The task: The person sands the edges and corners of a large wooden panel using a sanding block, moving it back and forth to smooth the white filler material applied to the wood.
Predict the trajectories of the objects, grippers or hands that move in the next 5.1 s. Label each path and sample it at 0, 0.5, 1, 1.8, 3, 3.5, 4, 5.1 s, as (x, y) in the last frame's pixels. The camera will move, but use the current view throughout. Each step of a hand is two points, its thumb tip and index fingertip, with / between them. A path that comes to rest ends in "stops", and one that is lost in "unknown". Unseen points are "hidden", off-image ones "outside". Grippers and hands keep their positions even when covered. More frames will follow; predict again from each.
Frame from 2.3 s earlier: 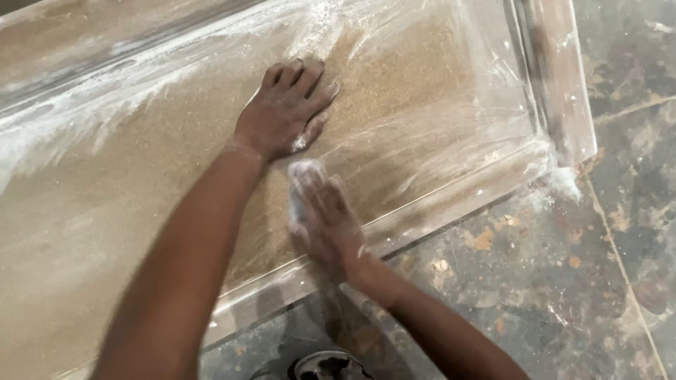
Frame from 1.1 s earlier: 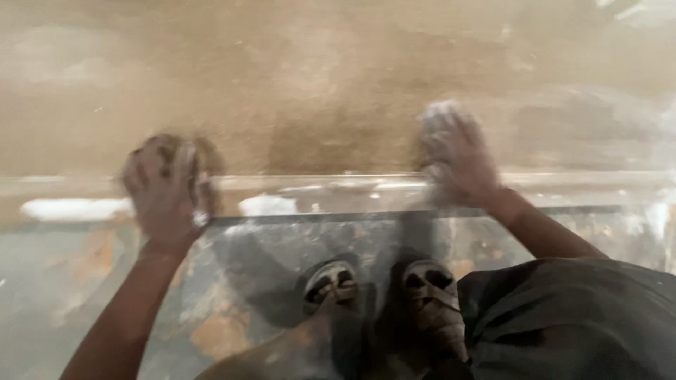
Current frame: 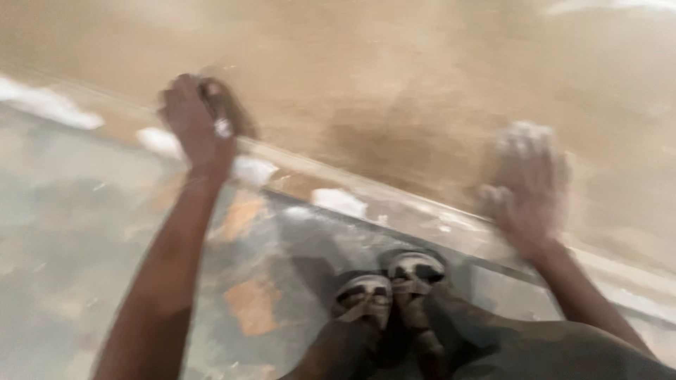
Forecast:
grey sanding block: (523, 139) (331, 126) hidden hidden outside (617, 17) outside outside
left hand: (215, 95)/(201, 82) (310, 82)/(293, 44) (330, 102)/(326, 59) (322, 96)/(313, 53) (186, 54)/(170, 18) (193, 60)/(171, 22) (188, 53)/(169, 25) (188, 58)/(163, 25)
right hand: (487, 190)/(507, 145) (339, 157)/(335, 109) outside outside outside (549, 64)/(597, 2) outside outside

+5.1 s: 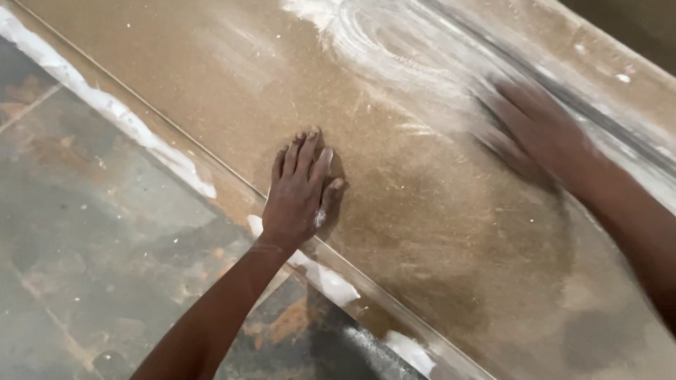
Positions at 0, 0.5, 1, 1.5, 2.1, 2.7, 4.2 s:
grey sanding block: (492, 95) (594, 189) (352, 88) (506, 372) (340, 213) (560, 306) (392, 276)
left hand: (333, 182)/(323, 148) (324, 180)/(315, 150) (312, 174)/(295, 146) (258, 161)/(233, 132) (213, 142)/(182, 125) (435, 292)/(416, 249) (349, 275)/(393, 260)
right hand: (482, 133)/(480, 88) (567, 230)/(578, 182) (333, 150)/(346, 100) (499, 379)/(468, 345) (344, 259)/(321, 227) (553, 333)/(550, 323) (400, 292)/(390, 266)

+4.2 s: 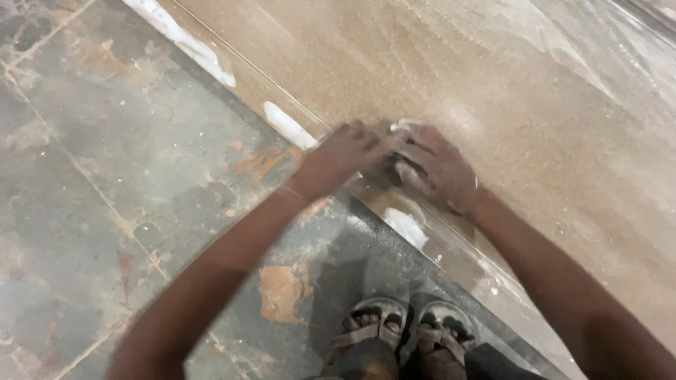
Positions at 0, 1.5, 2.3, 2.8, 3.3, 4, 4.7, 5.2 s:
grey sanding block: (393, 153) (293, 107) (231, 51) (325, 121) (220, 38) (331, 140) (442, 262) (438, 259)
left hand: (354, 155)/(394, 137) (282, 116)/(292, 99) (227, 93)/(237, 53) (327, 162)/(319, 117) (249, 79)/(239, 44) (362, 199)/(348, 147) (457, 314)/(460, 262) (430, 301)/(440, 258)
right hand: (399, 165)/(391, 142) (300, 54)/(293, 35) (247, 21)/outside (241, 11)/outside (368, 98)/(360, 71) (448, 169)/(442, 140) (466, 159)/(476, 138) (461, 165)/(464, 140)

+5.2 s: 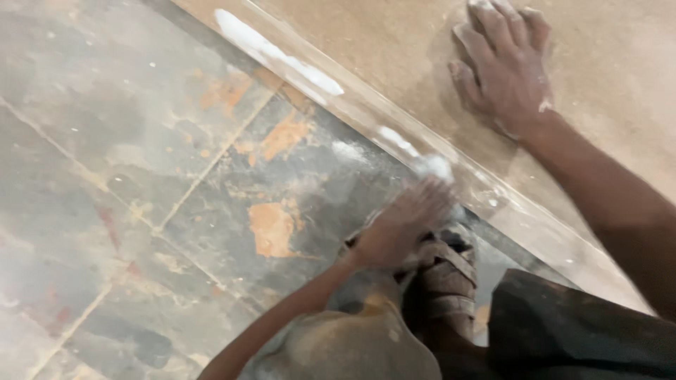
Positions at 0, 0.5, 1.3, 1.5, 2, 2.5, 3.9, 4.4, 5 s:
grey sanding block: (435, 179) (435, 154) (252, 38) (437, 177) (372, 127) (160, 5) (164, 64) (121, 32) (172, 25)
left hand: (427, 224)/(437, 179) (433, 202)/(438, 157) (286, 79)/(266, 32) (421, 201)/(445, 163) (385, 183)/(382, 133) (216, 33)/(189, 1) (180, 83)/(162, 53) (138, 59)/(126, 44) (143, 40)/(168, 48)
right hand: (460, 67)/(464, 33) (457, 51)/(468, 10) (421, 37)/(433, 1) (419, 42)/(431, 6) (412, 34)/outside (414, 36)/(428, 1) (317, 115)/(310, 95) (255, 47)/(272, 4) outside

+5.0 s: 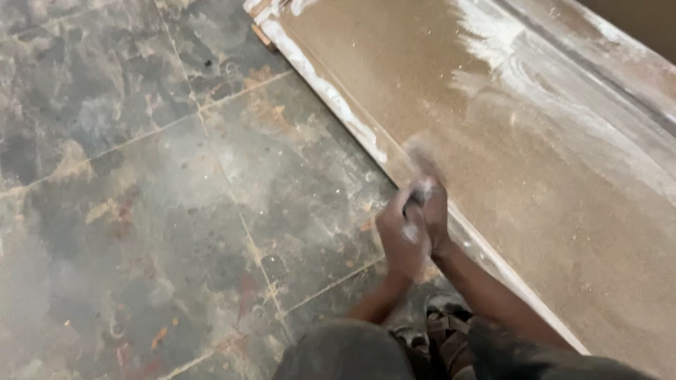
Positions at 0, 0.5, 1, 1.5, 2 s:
grey sanding block: (418, 195) (375, 132) (380, 90) (381, 164) (408, 163)
left hand: (391, 195)/(397, 202) (456, 179)/(471, 161) (503, 208)/(509, 193) (468, 173)/(486, 159) (414, 171)/(423, 154)
right hand: (418, 181)/(416, 150) (387, 124)/(375, 126) (392, 86)/(389, 86) (410, 141)/(402, 146) (455, 156)/(449, 136)

